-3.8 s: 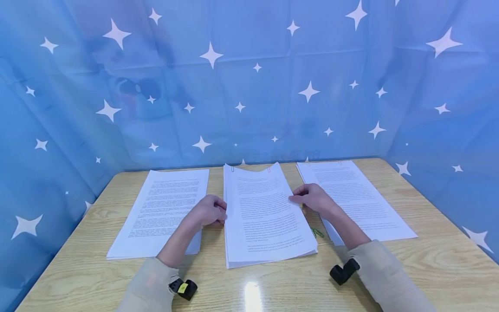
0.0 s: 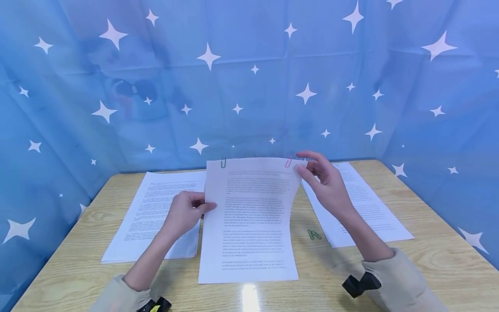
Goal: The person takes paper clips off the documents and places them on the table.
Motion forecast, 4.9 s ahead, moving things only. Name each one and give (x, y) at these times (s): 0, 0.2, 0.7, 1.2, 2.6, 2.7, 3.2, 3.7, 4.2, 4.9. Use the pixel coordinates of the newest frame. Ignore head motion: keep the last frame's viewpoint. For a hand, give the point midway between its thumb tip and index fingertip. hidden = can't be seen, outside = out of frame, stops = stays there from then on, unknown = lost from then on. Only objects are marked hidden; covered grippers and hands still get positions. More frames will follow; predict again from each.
pink paper clip: (288, 162) (291, 168) (292, 172) (305, 166) (312, 190) (312, 193) (312, 212) (310, 224) stops
right hand: (304, 163) (303, 167) (304, 170) (317, 163) (319, 187) (319, 190) (318, 209) (316, 223) (316, 226) (315, 206)

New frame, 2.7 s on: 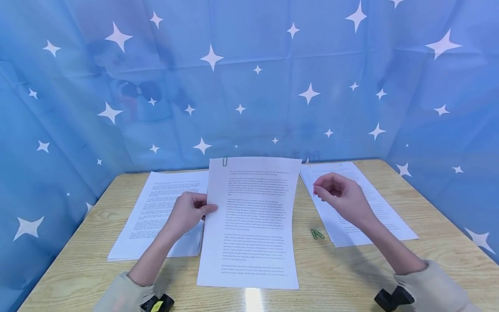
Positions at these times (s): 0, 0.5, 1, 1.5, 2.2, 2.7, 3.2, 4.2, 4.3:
pink paper clip: (315, 192) (315, 212) (312, 223) stops
right hand: (321, 189) (320, 209) (319, 222) (319, 225) (318, 206) (313, 186) (293, 169) (250, 164) (246, 163)

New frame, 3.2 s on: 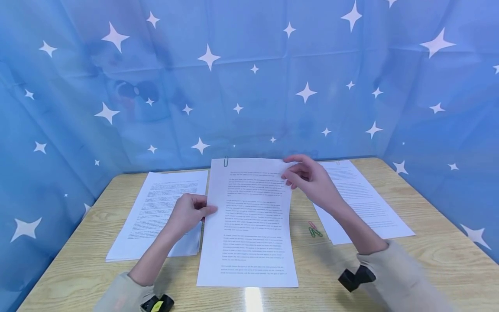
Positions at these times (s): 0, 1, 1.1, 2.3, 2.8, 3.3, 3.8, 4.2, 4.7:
green paper clip: (226, 162) (228, 163) (229, 163) (231, 167) (235, 161) (250, 165) (267, 176) (282, 185) (296, 196)
right hand: (290, 168) (247, 163) (243, 162) (239, 165) (244, 160) (257, 162) (275, 174) (289, 184) (302, 196)

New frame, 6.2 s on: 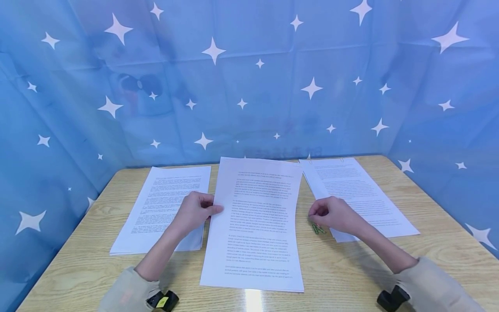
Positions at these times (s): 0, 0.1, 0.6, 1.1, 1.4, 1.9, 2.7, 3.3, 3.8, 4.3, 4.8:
stack of printed white pages: (253, 222) (254, 222) (254, 222) (254, 222) (254, 223) (255, 221) (257, 212) (259, 201) stops
left hand: (227, 211) (227, 211) (228, 211) (227, 212) (227, 212) (227, 209) (229, 202) (232, 193) stops
right hand: (316, 219) (316, 220) (315, 221) (313, 202) (309, 190) (303, 186) (301, 199) (300, 188) (296, 186) stops

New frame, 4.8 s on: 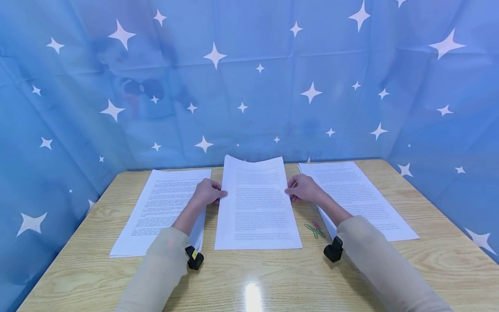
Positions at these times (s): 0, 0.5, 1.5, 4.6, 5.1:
left hand: (231, 193) (230, 194) (227, 196) (324, 209) (328, 210)

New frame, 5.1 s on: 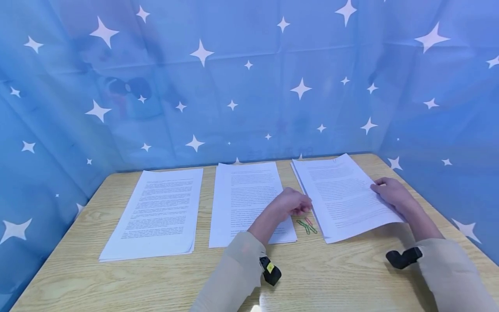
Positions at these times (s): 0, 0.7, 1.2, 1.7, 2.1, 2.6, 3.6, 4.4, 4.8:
stack of printed white pages: hidden (343, 185) (338, 177) (329, 179) (318, 179) (299, 180) (258, 195) (245, 197) (243, 196)
left hand: (319, 206) (324, 200) (326, 193) (310, 185) (295, 187) (271, 184) (230, 198) (215, 203) (214, 203)

